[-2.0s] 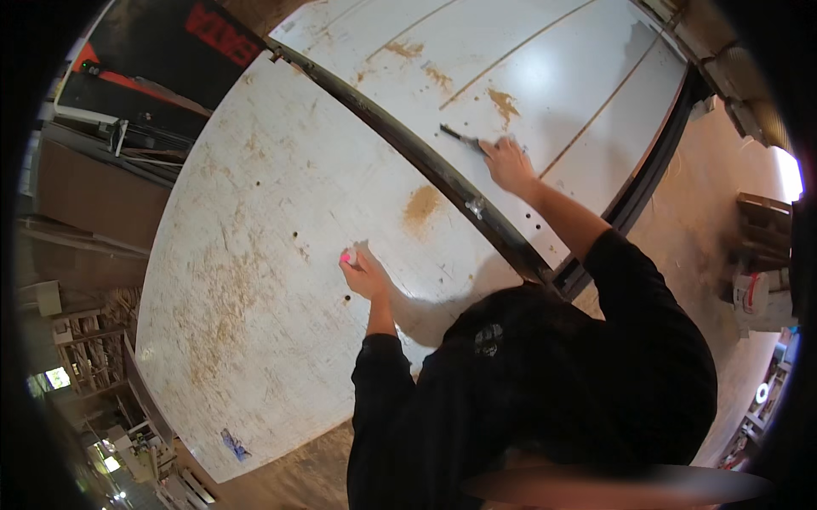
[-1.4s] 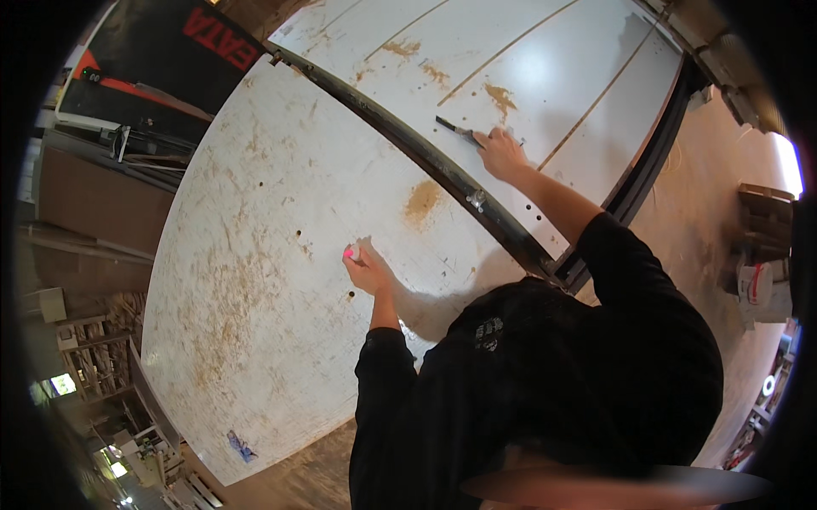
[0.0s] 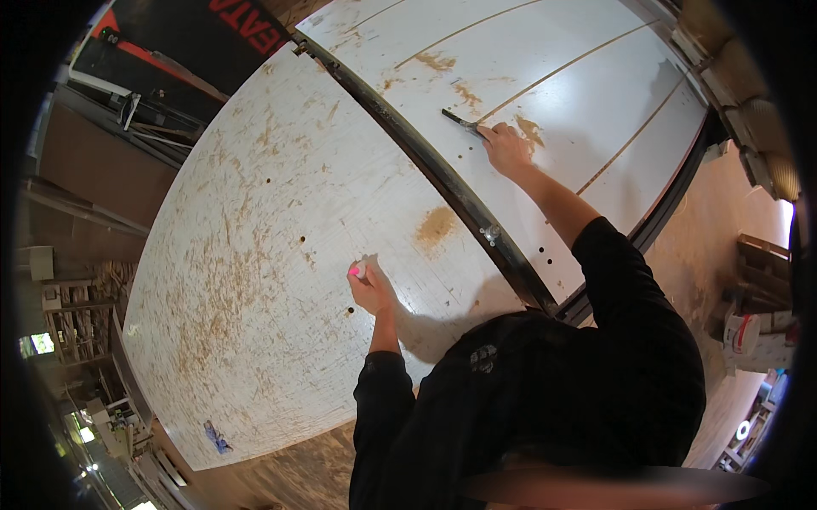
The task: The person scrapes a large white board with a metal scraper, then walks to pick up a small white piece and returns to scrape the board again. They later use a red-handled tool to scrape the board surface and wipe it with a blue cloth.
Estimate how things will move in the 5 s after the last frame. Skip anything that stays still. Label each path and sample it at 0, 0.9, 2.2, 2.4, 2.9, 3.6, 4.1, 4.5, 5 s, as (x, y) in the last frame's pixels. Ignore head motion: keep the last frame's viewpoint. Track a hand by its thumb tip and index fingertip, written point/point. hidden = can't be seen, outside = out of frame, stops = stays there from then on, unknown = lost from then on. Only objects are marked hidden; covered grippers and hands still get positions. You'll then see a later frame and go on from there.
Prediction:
utility knife with dark blade: (475, 129) (445, 106) (436, 92) (435, 91) (441, 85) (437, 87) (439, 117) (389, 300) (321, 402)
small white glue bottle with pink cap: (357, 270) (361, 274) (360, 275) (362, 274) (360, 275) (361, 275) (360, 269) (367, 400) (401, 506)
left hand: (366, 266)/(355, 263) (369, 270)/(359, 265) (369, 269)/(360, 265) (370, 272)/(361, 269) (370, 269)/(361, 265) (372, 272)/(364, 267) (370, 264)/(362, 261) (371, 393)/(360, 392) (398, 501)/(395, 502)
right hand: (486, 142)/(481, 129) (457, 116)/(449, 104) (444, 106)/(440, 97) (444, 107)/(440, 100) (446, 99)/(441, 91) (443, 99)/(441, 89) (444, 117)/(439, 112) (390, 300)/(392, 301) (323, 401)/(319, 391)

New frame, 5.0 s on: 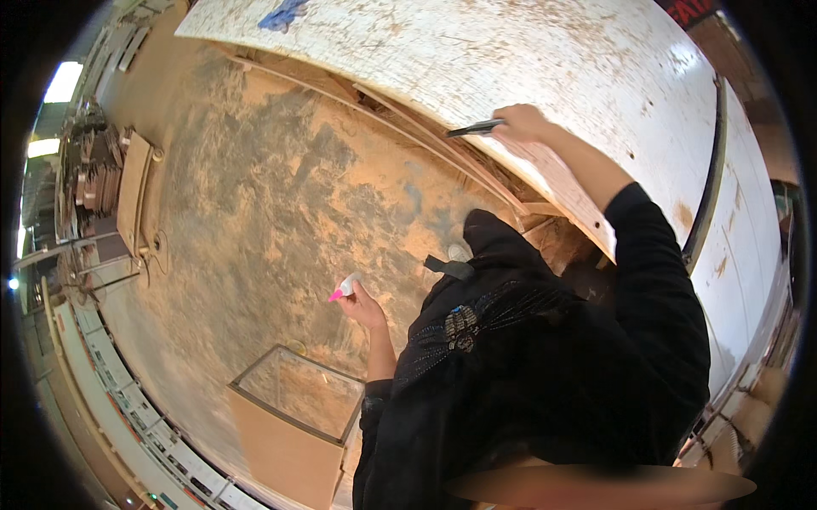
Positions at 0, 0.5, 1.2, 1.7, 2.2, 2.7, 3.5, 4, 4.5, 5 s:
utility knife with dark blade: (483, 127) (403, 33) (205, 65) (209, 24) (203, 14) (208, 7) outside outside outside outside
small white glue bottle with pink cap: (345, 288) (287, 209) (170, 160) (152, 125) (130, 127) (137, 74) (172, 7) outside outside outside
left hand: (353, 281)/(342, 276) (304, 209)/(298, 209) (185, 161)/(184, 161) (164, 126)/(163, 129) (138, 128)/(137, 132) (145, 75)/(144, 77) (178, 11)/(179, 9) outside outside outside
right hand: (494, 131)/(497, 123) (410, 26)/(404, 44) (209, 58)/(201, 70) (207, 25)/(211, 27) (202, 15)/(206, 12) (208, 8)/(212, 4) outside outside outside outside

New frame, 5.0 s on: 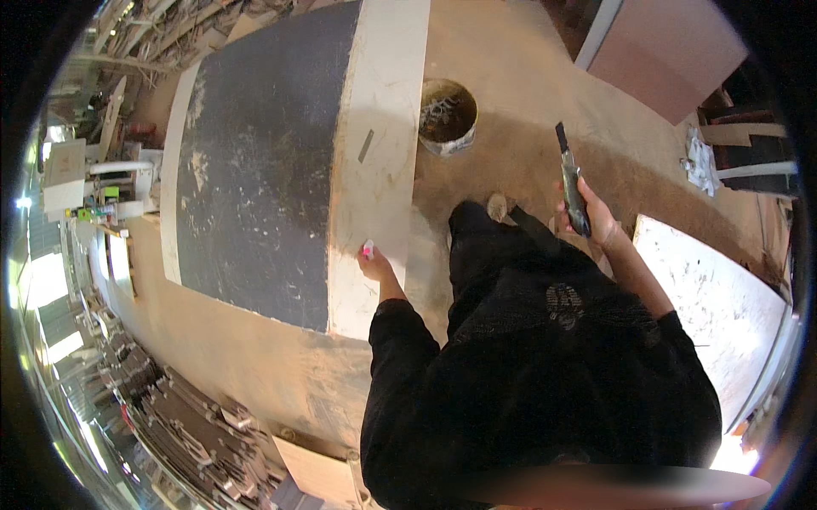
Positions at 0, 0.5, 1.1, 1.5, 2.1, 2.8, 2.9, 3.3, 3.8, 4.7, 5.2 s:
utility knife with dark blade: (572, 182) (558, 172) (559, 207) (580, 243) (596, 270) stops
loose metal blade strip: (365, 145) (365, 145) (362, 157) (533, 165) (632, 252) (639, 256) (638, 254) (638, 249) (629, 249) (633, 249) (636, 251)
left hand: (374, 246)/(362, 245) (382, 181)/(368, 182) (358, 168)/(354, 167) (511, 166)/(508, 164) (615, 249)/(615, 243) (620, 239)/(619, 232) (618, 243)/(617, 236) (620, 233)/(619, 224) (608, 243)/(603, 231) stops
right hand: (583, 177)/(557, 185) (567, 165)/(542, 177) (569, 208)/(542, 208) (590, 248)/(566, 235) (601, 273)/(583, 261) stops

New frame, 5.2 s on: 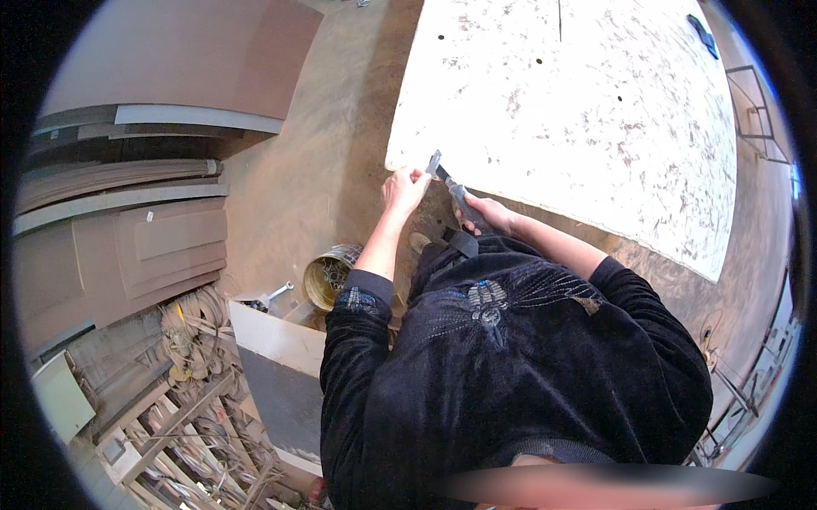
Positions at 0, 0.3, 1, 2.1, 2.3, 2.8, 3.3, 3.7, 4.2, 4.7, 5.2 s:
utility knife with dark blade: (460, 196) (450, 186) (332, 210) (328, 9) outside outside outside outside hidden hidden hidden
loose metal blade strip: (433, 163) (382, 202) hidden hidden hidden hidden hidden hidden hidden hidden hidden
left hand: (435, 180)/(425, 178) (381, 209)/(382, 211) (369, 348)/(362, 345) (281, 103)/(285, 107) (278, 64)/(279, 66) outside outside outside outside outside outside
right hand: (465, 193)/(458, 217) (457, 190)/(452, 214) (327, 208)/(338, 220) (326, 10)/(326, 18) outside outside outside outside unknown

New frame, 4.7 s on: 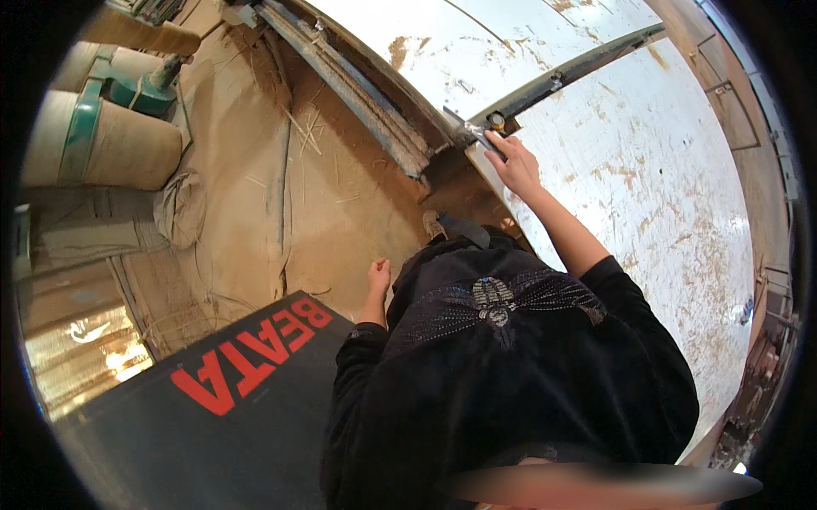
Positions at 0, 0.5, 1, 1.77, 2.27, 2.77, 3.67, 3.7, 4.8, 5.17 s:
utility knife with dark blade: (479, 136) (469, 131) (466, 127) (467, 121) (471, 138) (463, 130) (476, 126) (474, 129) (463, 115) (465, 114)
left hand: (389, 259)/(386, 259) (386, 218)/(385, 219) (387, 220)/(386, 219) (391, 221)/(388, 221) (384, 228)/(381, 228) (387, 222)/(385, 222) stops
right hand: (487, 154)/(488, 135) (483, 152)/(481, 132) (478, 150)/(477, 130) (479, 142)/(477, 123) (485, 160)/(483, 139) (475, 154)/(475, 133) (488, 148)/(486, 128) (490, 152)/(488, 133) (478, 134)/(476, 116) (476, 134)/(474, 114)

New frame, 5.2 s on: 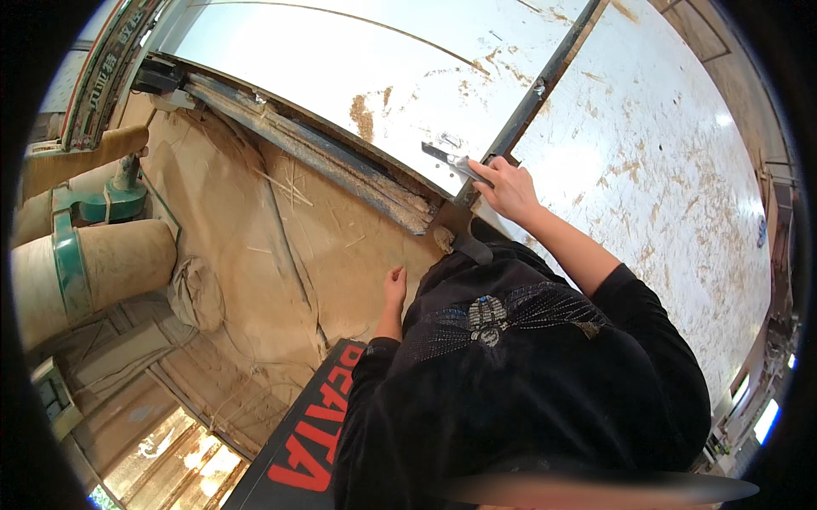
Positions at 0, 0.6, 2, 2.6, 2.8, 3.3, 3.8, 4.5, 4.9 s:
utility knife with dark blade: (458, 163) (458, 162) (507, 126) (481, 119) (484, 111) (495, 98) (483, 118) stops
right hand: (476, 182)/(468, 161) (478, 183)/(471, 161) (518, 150)/(518, 130) (493, 140)/(491, 120) (496, 131)/(493, 110) (503, 119)/(503, 101) (497, 139)/(495, 118) stops

